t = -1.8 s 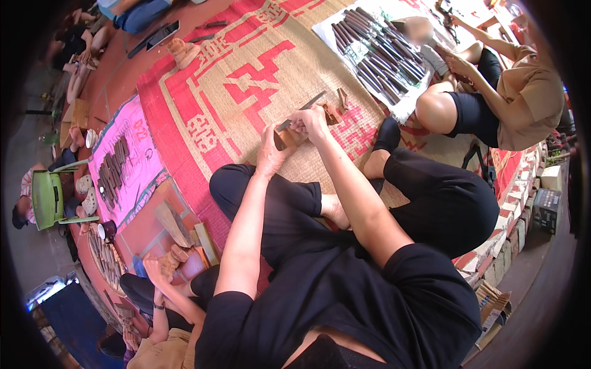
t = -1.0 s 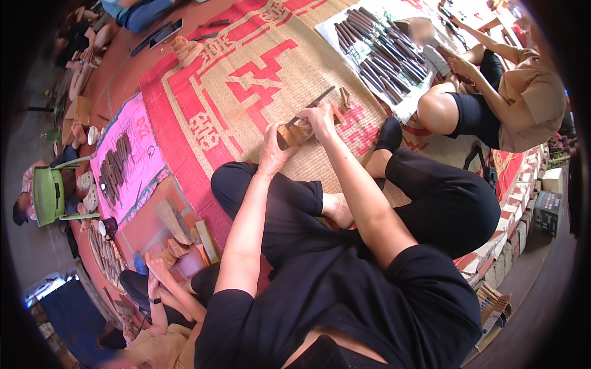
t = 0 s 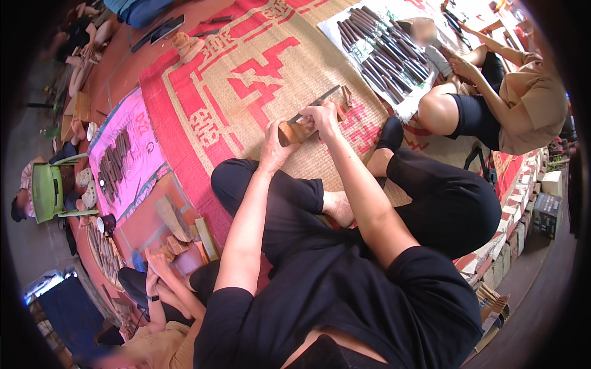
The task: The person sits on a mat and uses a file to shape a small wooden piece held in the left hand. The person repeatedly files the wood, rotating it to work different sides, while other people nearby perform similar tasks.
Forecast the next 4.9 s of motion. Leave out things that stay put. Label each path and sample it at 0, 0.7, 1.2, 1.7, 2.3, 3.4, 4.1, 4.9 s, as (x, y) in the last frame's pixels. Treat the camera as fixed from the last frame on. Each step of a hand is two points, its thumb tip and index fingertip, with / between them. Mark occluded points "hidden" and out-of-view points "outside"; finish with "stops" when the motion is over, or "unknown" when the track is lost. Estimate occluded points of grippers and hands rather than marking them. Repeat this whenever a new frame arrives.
left hand: (298, 147)/(283, 120) (298, 145)/(281, 118) (297, 145)/(280, 119) (298, 144)/(280, 118) (297, 145)/(279, 117) (298, 143)/(279, 117) (297, 140)/(274, 113) (296, 142)/(273, 111)

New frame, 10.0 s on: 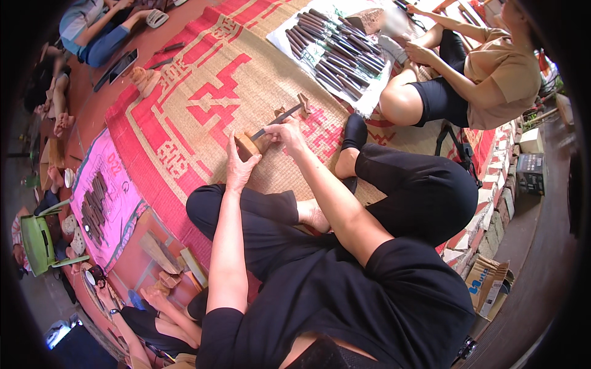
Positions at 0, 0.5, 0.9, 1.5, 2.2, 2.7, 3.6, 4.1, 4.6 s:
dark flat metal file: (276, 122) (271, 120) (272, 118) (267, 118) (265, 117) (271, 115) (260, 115) (269, 114) (261, 110)
right hand: (266, 127)/(269, 129) (262, 127)/(265, 129) (261, 126)/(264, 125) (260, 124)/(265, 127) (256, 124)/(259, 124) (263, 122)/(265, 123) (253, 122)/(256, 121) (259, 121)/(265, 123) (252, 118)/(256, 118)

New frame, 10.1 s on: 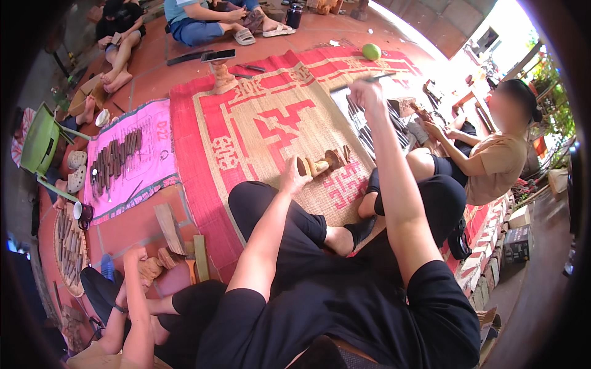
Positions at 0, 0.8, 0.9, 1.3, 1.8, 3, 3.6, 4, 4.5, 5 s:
dark flat metal file: (363, 82) (357, 56) (350, 76) (360, 106) (358, 106) (360, 78) (341, 126) (332, 147) (324, 156) (334, 158)
carved wooden figurine with round base: (319, 165) (308, 155) (307, 156) (313, 157) (313, 157) (313, 157) (313, 157) (313, 157) (304, 152) (303, 154)
left hand: (310, 178)/(296, 155) (298, 168)/(280, 147) (297, 170)/(276, 153) (320, 184)/(314, 177) (347, 189)/(342, 182) (358, 182)/(350, 185) (236, 161)/(226, 153) (267, 152)/(256, 139) (288, 159)/(275, 144) (286, 145)/(279, 138)
right hand: (351, 85)/(354, 87) (346, 59)/(347, 57) (340, 79)/(341, 78) (352, 105)/(353, 103) (351, 105)/(353, 102) (348, 78)/(347, 76) (295, 14)/(292, 12) (324, 148)/(324, 147) (317, 158)/(317, 157) (329, 167)/(330, 167)

